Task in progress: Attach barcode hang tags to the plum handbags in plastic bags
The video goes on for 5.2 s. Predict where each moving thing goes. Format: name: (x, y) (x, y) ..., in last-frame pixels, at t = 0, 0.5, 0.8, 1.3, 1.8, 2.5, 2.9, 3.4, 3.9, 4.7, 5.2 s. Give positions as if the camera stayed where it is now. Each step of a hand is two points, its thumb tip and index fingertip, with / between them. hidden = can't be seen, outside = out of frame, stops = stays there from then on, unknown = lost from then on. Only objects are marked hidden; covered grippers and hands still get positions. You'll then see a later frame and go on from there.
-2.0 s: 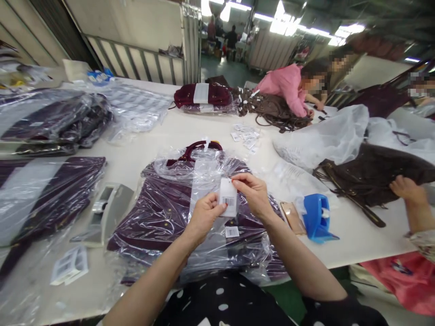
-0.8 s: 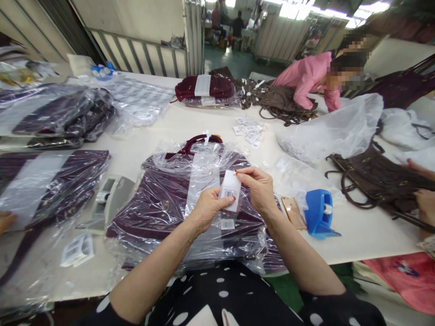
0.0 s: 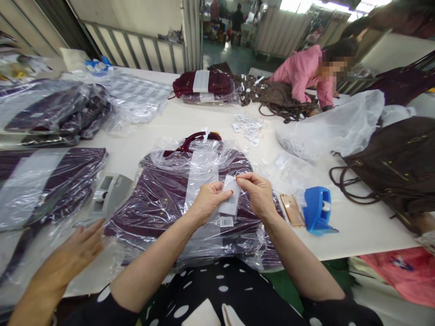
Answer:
white barcode hang tag with string: (230, 196) (228, 198) (228, 199) (229, 211) (232, 211) (275, 204) (288, 208) (281, 204) (277, 206) (328, 221) (335, 228)
left hand: (236, 192)/(234, 190) (239, 187)/(236, 186) (236, 191)/(236, 189) (240, 201)/(238, 200) (243, 199)/(241, 198) (289, 195)/(279, 193) (296, 194)/(288, 196) (284, 193)/(279, 194) (285, 196)/(280, 196) (335, 211)/(322, 207) (341, 216)/(329, 213)
right hand: (238, 180)/(239, 178) (236, 182)/(236, 180) (244, 176)/(236, 190) (241, 171)/(240, 172) (257, 170)/(251, 174) (284, 189)/(282, 191) (304, 190)/(296, 189) (291, 193)/(288, 195) (290, 196)/(288, 198) (336, 211)/(331, 212) (343, 218)/(336, 218)

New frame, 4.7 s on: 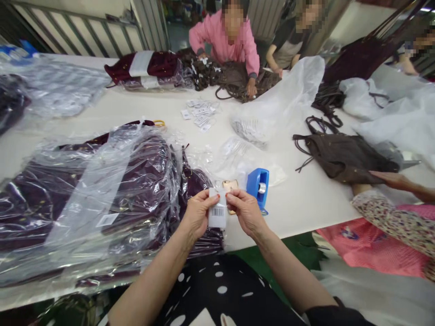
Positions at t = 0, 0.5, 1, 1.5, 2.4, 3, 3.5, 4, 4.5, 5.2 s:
white barcode hang tag with string: (217, 209) (225, 216) (221, 222) (228, 234) (227, 223) (228, 224) (227, 225) (227, 226) (232, 230) (235, 233)
left hand: (223, 197)/(219, 193) (230, 201)/(228, 199) (227, 207)/(226, 203) (235, 215)/(234, 215) (236, 211)/(234, 213) (233, 215)/(229, 223) (234, 217)/(233, 219) (234, 215)/(232, 217) (238, 217)/(237, 216) (244, 220)/(242, 216)
right hand: (227, 196)/(229, 198) (234, 204)/(234, 204) (230, 207)/(230, 206) (236, 214)/(235, 214) (242, 215)/(239, 209) (237, 215)/(236, 213) (238, 216)/(241, 210) (238, 216)/(241, 210) (239, 214)/(239, 215) (245, 216)/(241, 216)

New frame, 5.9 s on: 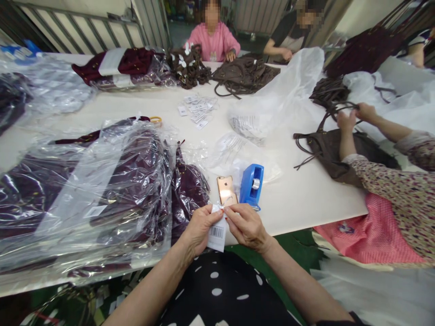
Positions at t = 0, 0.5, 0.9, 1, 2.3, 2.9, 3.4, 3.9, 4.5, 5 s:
white barcode hang tag with string: (217, 229) (221, 229) (222, 225) (219, 225) (229, 240) (224, 249) (230, 258) (230, 250) (232, 270) (226, 269)
left hand: (226, 212)/(225, 212) (230, 209)/(227, 212) (228, 209)/(224, 216) (227, 210)/(223, 216) (243, 228)/(238, 232) (241, 239)/(234, 244) (244, 241)/(240, 242) (245, 235)/(240, 237) (244, 247)/(240, 250) (236, 244)/(235, 250)
right hand: (231, 221)/(222, 209) (235, 222)/(228, 209) (262, 206)/(259, 199) (263, 202)/(260, 201) (257, 235)/(258, 238) (239, 241)/(248, 240) (244, 244)/(247, 239) (245, 237)/(246, 232) (244, 248)/(246, 242) (238, 249)/(243, 243)

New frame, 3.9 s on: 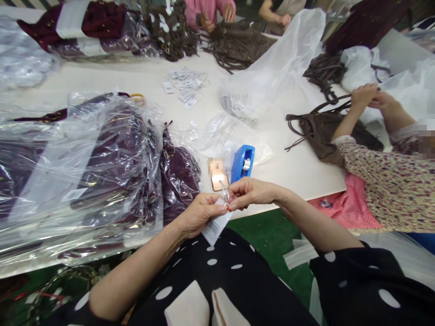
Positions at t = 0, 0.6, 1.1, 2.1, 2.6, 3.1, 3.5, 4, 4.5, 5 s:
white barcode hang tag with string: (217, 224) (217, 241) (212, 240) (209, 213) (205, 217) (200, 210) (169, 209) (28, 163) (11, 161) (25, 157)
left hand: (231, 210)/(227, 212) (230, 220)/(226, 223) (222, 218)/(221, 223) (211, 198)/(214, 203) (209, 196)/(209, 196) (197, 190)/(198, 194) (155, 187)/(163, 190) (8, 136)/(26, 136) outside outside/(3, 126)
right hand: (231, 211)/(233, 207) (229, 221)/(232, 216) (223, 222)/(229, 217) (217, 196)/(214, 193) (212, 200)/(208, 196) (207, 196)/(205, 193) (165, 192)/(167, 188) (20, 143)/(48, 150) outside/(24, 153) outside/(29, 152)

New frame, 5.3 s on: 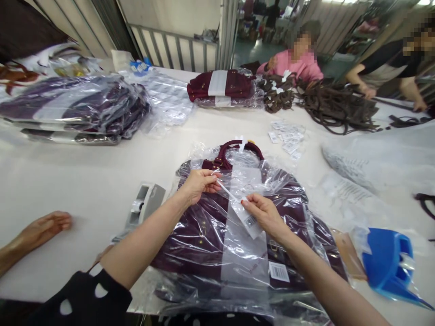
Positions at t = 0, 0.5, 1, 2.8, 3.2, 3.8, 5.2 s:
white barcode hang tag with string: (247, 215) (224, 201) (219, 198) (237, 185) (237, 186) (234, 185) (225, 167)
left hand: (219, 178)/(221, 177) (206, 175)/(208, 171) (207, 176)/(210, 171) (215, 160)/(219, 158) (216, 164)/(220, 161) (215, 163)/(216, 161) (212, 159)/(210, 158)
right hand: (242, 201)/(245, 207) (220, 200)/(221, 193) (210, 180)/(212, 182) (222, 161)/(224, 164) unknown

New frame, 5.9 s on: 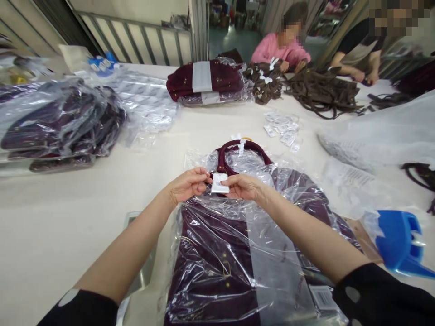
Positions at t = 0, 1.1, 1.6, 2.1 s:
white barcode hang tag with string: (220, 183) (214, 176) (209, 179) (193, 207)
right hand: (221, 185)/(217, 182) (205, 175)/(213, 183) (219, 179)/(224, 170) (310, 201)/(307, 195)

